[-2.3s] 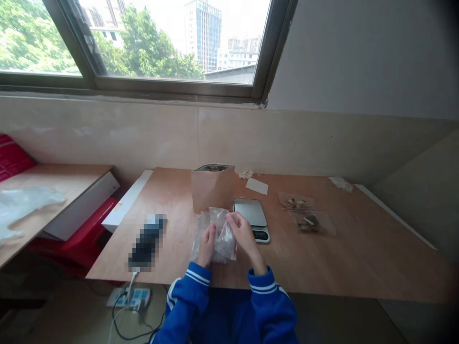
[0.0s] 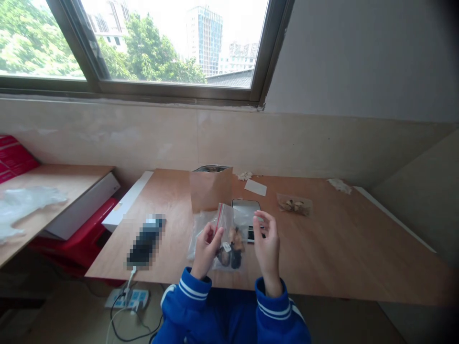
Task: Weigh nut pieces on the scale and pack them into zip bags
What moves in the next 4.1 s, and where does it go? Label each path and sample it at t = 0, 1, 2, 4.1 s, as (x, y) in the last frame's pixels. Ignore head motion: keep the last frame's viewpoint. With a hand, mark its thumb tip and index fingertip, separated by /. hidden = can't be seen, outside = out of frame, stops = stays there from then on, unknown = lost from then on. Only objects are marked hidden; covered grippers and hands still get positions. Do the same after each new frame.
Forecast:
clear zip bag with red seal: (229, 241) (215, 232) (220, 226) hidden
bunch of dark nut pieces: (231, 256) (219, 246) (217, 236) (221, 159)
bunch of pale nut pieces: (237, 240) hidden (219, 223) hidden
left hand: (222, 229)/(216, 239) (222, 228)/(222, 236) (207, 223)/(223, 225) unknown
right hand: (252, 218)/(252, 215) (223, 228)/(217, 234) (238, 218)/(240, 214) (222, 162)/(218, 155)

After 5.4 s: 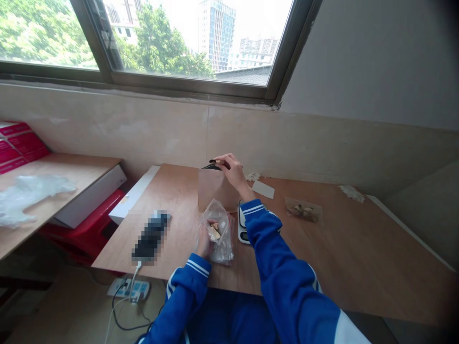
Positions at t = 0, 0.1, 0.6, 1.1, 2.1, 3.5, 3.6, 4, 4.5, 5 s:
clear zip bag with red seal: (217, 227) (217, 228) (217, 227) (217, 227) (221, 228) (221, 226) (221, 226) (223, 231) (231, 233) (230, 239)
bunch of pale nut pieces: (214, 232) (215, 232) (214, 232) (214, 232) (217, 230) (225, 169) (225, 170) hidden hidden hidden
left hand: (210, 219)/(214, 224) (210, 219)/(214, 224) (209, 217)/(215, 224) (209, 217)/(215, 224) (209, 218)/(217, 214) unknown
right hand: (217, 162)/(215, 160) (217, 164)/(215, 161) (215, 165)/(215, 165) (213, 160)/(217, 169) (215, 240)/(212, 230) (222, 167)/(219, 171) (225, 170)/(221, 173) (231, 208)/(233, 207) (254, 206)/(246, 205) (248, 209)/(238, 212)

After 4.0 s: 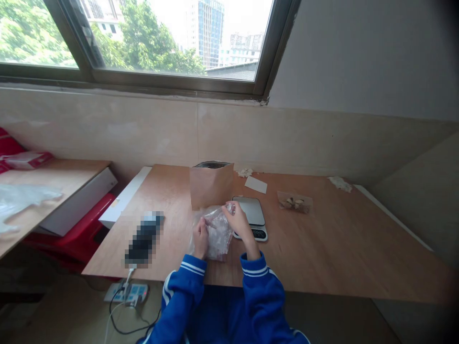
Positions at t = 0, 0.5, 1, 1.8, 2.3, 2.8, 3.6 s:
clear zip bag with red seal: (216, 228) (224, 230) (223, 236) (214, 234) (210, 235) (204, 240) (204, 240)
clear zip bag with red seal: (294, 204) (294, 204) (294, 204) (297, 203) (291, 207) (252, 234) (216, 225)
handful of mixed nut pieces: (293, 204) (293, 204) (293, 204) (296, 203) (290, 208) (251, 243) (224, 245)
left hand: (203, 218)/(211, 226) (213, 220)/(216, 220) (211, 214)/(213, 215) (211, 221)/(209, 210) (219, 232)/(216, 219) (233, 234)/(233, 240) (222, 226)/(223, 234)
right hand: (223, 205)/(225, 204) (245, 202)/(238, 202) (240, 205)/(230, 208) (283, 208)/(285, 203) (294, 210)/(295, 210) (272, 216)/(272, 215) (226, 231)/(219, 229)

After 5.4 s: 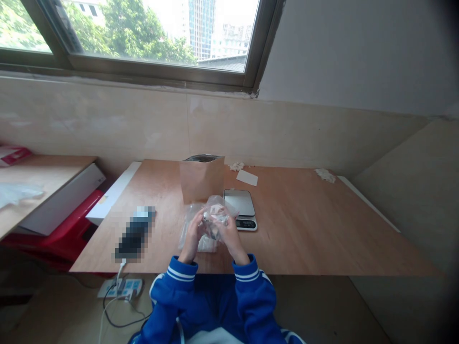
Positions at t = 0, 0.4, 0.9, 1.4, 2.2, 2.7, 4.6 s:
clear zip bag with red seal: (214, 216) (215, 217) (212, 217) (205, 219) (200, 221) (200, 221) (202, 217)
handful of mixed nut pieces: (214, 223) (215, 223) (216, 221) (229, 216) (201, 145) (199, 154) hidden
left hand: (202, 214)/(209, 208) (207, 216)/(208, 210) (200, 214)/(201, 216) (192, 214)/(193, 218) (184, 221)/(186, 221) (183, 221)/(186, 220) (188, 212)/(186, 206)
right hand: (212, 217)/(215, 208) (210, 217)/(214, 212) (214, 215)/(214, 211) (232, 208)/(231, 210) (199, 143)/(197, 143) (196, 156)/(193, 155) unknown

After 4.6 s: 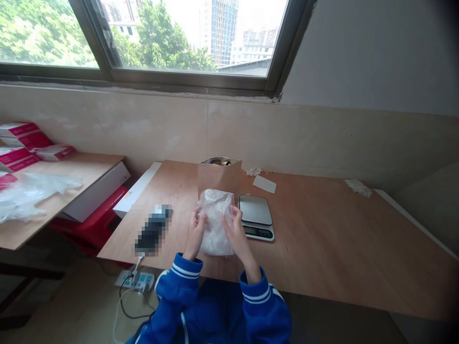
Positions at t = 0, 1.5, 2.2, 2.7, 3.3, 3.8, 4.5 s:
clear zip bag with red seal: (217, 220) (217, 231) stops
left hand: (203, 213)/(202, 208) (223, 235)/(222, 219) (223, 234)/(220, 219) (221, 215)/(222, 206) (227, 162)/(227, 165) (226, 173)/(227, 174) (227, 165)/(220, 168)

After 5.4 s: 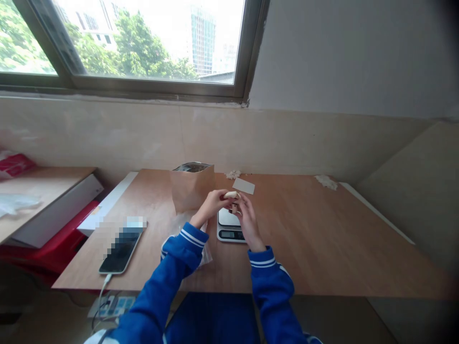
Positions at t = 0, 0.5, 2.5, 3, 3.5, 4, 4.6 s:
handful of brown nut slices: (231, 199) (235, 210) stops
small pinch of nut pieces: hidden hidden hidden hidden hidden (196, 171) (226, 214)
left hand: (235, 199)/(233, 202) (229, 209)/(229, 209) (196, 179)/(203, 177) unknown
right hand: (242, 200)/(240, 194) (241, 206)/(244, 206) (263, 220)/(263, 227) stops

